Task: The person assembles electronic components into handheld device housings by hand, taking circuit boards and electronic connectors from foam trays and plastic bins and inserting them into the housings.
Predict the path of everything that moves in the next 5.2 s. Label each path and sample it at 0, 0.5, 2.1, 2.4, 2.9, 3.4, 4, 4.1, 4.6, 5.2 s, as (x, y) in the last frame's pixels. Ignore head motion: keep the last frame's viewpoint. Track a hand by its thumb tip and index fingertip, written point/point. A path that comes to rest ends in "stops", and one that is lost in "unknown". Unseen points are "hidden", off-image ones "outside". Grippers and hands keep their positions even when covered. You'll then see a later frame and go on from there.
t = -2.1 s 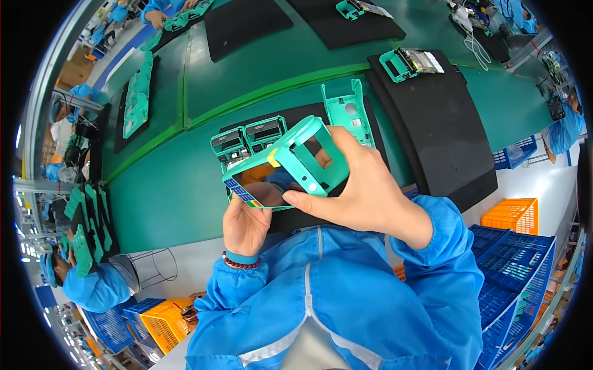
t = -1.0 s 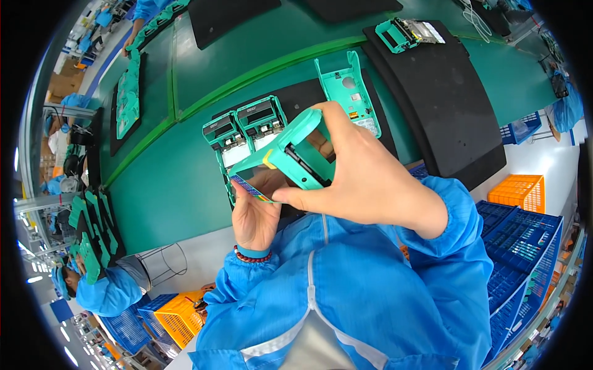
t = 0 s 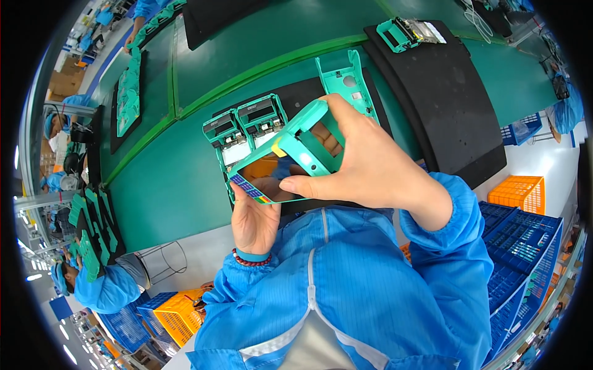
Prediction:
green terminal housing with circuit board: (285, 159) (327, 192) (318, 128) (315, 134) stops
circuit board with green printer bracket: (410, 33) (410, 33) (415, 36) (423, 33) (342, 166) (334, 193) (343, 199) (343, 202) (346, 198) (343, 204)
left hand: (230, 186)/(248, 167) (322, 249)/(324, 221) (333, 181)/(350, 155) (334, 184)/(345, 152) (350, 184)/(341, 148) (355, 215)/(334, 168) (361, 219)/(341, 170) (360, 221)/(339, 168) (359, 220)/(338, 173) (358, 229)/(339, 176)
right hand: (295, 187)/(309, 120) (315, 219)/(308, 137) (432, 39)/(426, 46) (419, 62)/(419, 70) (381, 170)/(382, 138) (345, 208)/(346, 192) (361, 181)/(359, 185) (366, 187)/(364, 191) (359, 211)/(364, 200) (372, 189)/(361, 157)

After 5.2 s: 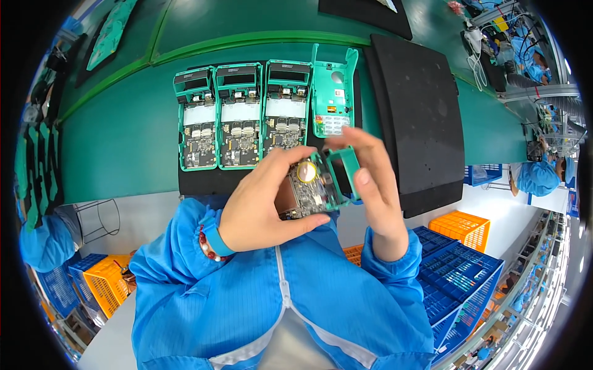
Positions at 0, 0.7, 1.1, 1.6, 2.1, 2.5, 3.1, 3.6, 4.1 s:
green terminal housing: (334, 94) (334, 94) (334, 94) (334, 94) (334, 94) (334, 94) (342, 117) (324, 107) (325, 130)
circuit board with green printer bracket: (318, 182) (353, 194) (350, 201) (341, 205) (392, 115) (355, 117) (348, 112) hidden hidden
left hand: (321, 217)/(313, 151) (313, 205)/(331, 189) (323, 213)/(333, 190) (325, 234)/(335, 175) (313, 171)/(324, 156) (314, 177)/(324, 166) (333, 167)/(350, 146) (262, 111)/(289, 90) (260, 141)/(303, 133)
right hand: (349, 175)/(343, 138) (340, 219)/(347, 207) (335, 225)/(350, 203) (349, 254)/(362, 189) (406, 123)/(426, 103) (359, 113)/(372, 81) (351, 87)/(363, 66) (401, 139)/(396, 81) (392, 170)/(420, 110)

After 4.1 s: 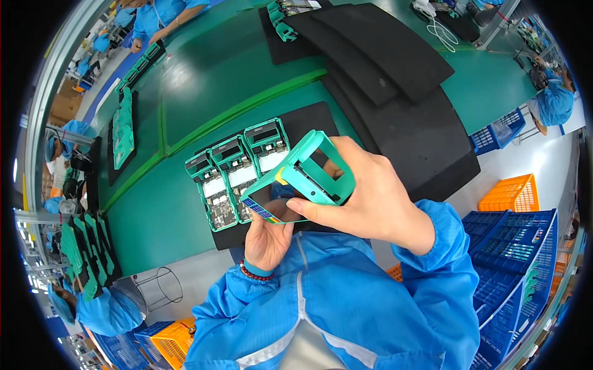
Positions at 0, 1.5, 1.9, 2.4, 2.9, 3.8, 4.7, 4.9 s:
green terminal housing: (296, 183) (324, 164) stops
stack of black foam sheets: (403, 116) (428, 121) (423, 143) (424, 210) (208, 342) (105, 363) (92, 333) hidden
left hand: (247, 209)/(270, 195) (395, 167)/(361, 149) (406, 156)/(375, 129) (394, 248)/(357, 167) outside/(214, 352) outside/(111, 369) (111, 360)/(102, 362) (101, 358)/(98, 355)
right hand: (299, 208)/(323, 150) (494, 126)/(485, 117) (456, 125)/(456, 113) (467, 234)/(445, 209) outside/(293, 316) (166, 348)/(157, 329) (152, 319)/(147, 305) (145, 311)/(140, 298)

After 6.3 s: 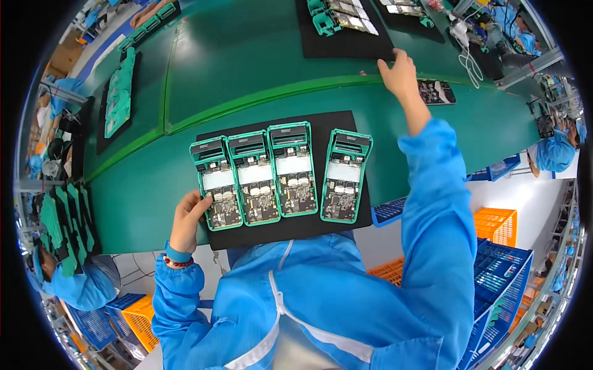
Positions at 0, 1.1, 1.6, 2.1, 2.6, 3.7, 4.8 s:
green terminal housing with circuit board: (294, 168) (172, 111) (172, 71) stops
green terminal housing: (345, 176) (196, 86) (183, 40) stops
circuit board with green printer bracket: (344, 173) (191, 86) (183, 40) stops
black foam tray of assembled terminals: (283, 183) (184, 142) (180, 89) stops
stack of foam trays with green housings: (67, 227) (67, 227) (67, 227) (80, 234) (79, 227) (120, 228) (127, 254)
black foam tray of four empty green housings: (60, 241) (60, 241) (60, 241) (61, 238) (59, 232) (86, 234) (77, 248)
left hand: (207, 202)/(209, 194) (128, 189)/(128, 178) (136, 180)/(137, 167) (90, 258)/(94, 254) (90, 249)/(93, 246) (142, 251)/(144, 242) (130, 305)/(142, 302)
right hand: (377, 61)/(395, 57) (195, 63)/(205, 51) (231, 200)/(223, 187) (219, 209)/(213, 197) (219, 211)/(213, 198) (241, 209)/(233, 194) (81, 257)/(84, 239)

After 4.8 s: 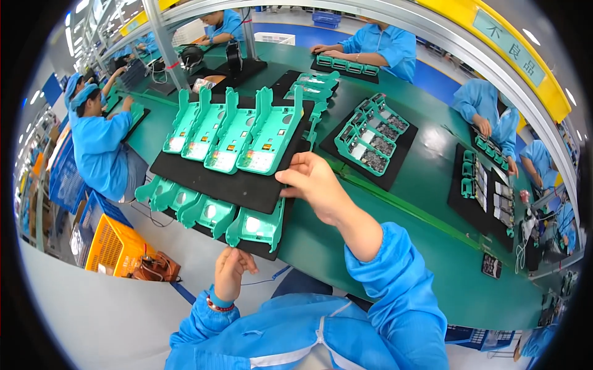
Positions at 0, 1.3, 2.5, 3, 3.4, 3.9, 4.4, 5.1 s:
stack of foam trays with green housings: (227, 199) (230, 156) stops
black foam tray of four empty green housings: (230, 148) (429, 249) (397, 246) (390, 248) (389, 252) (389, 249) (376, 259) (376, 259)
black foam tray of circuit boards: (503, 205) (503, 205) (513, 197) (513, 242) (491, 287) (480, 278) stops
circuit board with green printer bracket: (504, 218) (504, 218) (504, 218) (520, 249) (496, 299) (485, 297) (469, 307) (376, 298)
left hand: (233, 250)/(249, 260) (361, 235)/(373, 221) (382, 232)/(375, 216) (371, 240)/(367, 223) (369, 248)/(363, 231) (365, 256)/(360, 238) (383, 296)/(394, 280) (372, 312)/(383, 284)
right hand: (279, 173)/(286, 163) (472, 288)/(473, 258) (514, 213)/(513, 219) (513, 272)/(519, 269) (487, 321)/(494, 314) (487, 316)/(479, 322) (468, 313)/(465, 315) (384, 303)/(391, 294)

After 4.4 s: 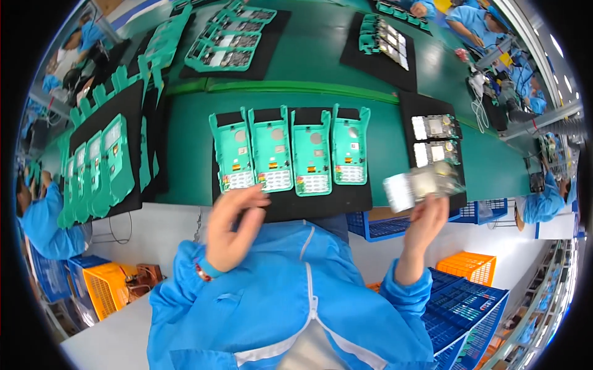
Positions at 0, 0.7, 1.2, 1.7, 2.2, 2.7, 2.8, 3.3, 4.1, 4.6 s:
circuit board with green printer bracket: (424, 185) (279, 210) (290, 216) (298, 208) (276, 222) (283, 154) (272, 164) (250, 162) (248, 163) (230, 151)
left hand: (255, 213)/(255, 185) (250, 240)/(257, 196) (253, 247)/(256, 200) (239, 207)/(241, 192) (228, 213)/(229, 176) (213, 206)/(213, 196) (216, 206)/(211, 199) (218, 201)/(213, 196) (220, 196)/(228, 180) (218, 182)/(218, 160)
right hand: (428, 194)/(424, 199) (245, 224)/(241, 209) (260, 235)/(264, 224) (251, 212)/(243, 185) (247, 220)/(231, 193) (230, 146)/(226, 117) (224, 152)/(217, 128) (211, 147)/(204, 124) (211, 125)/(219, 107) (212, 114)/(222, 83)

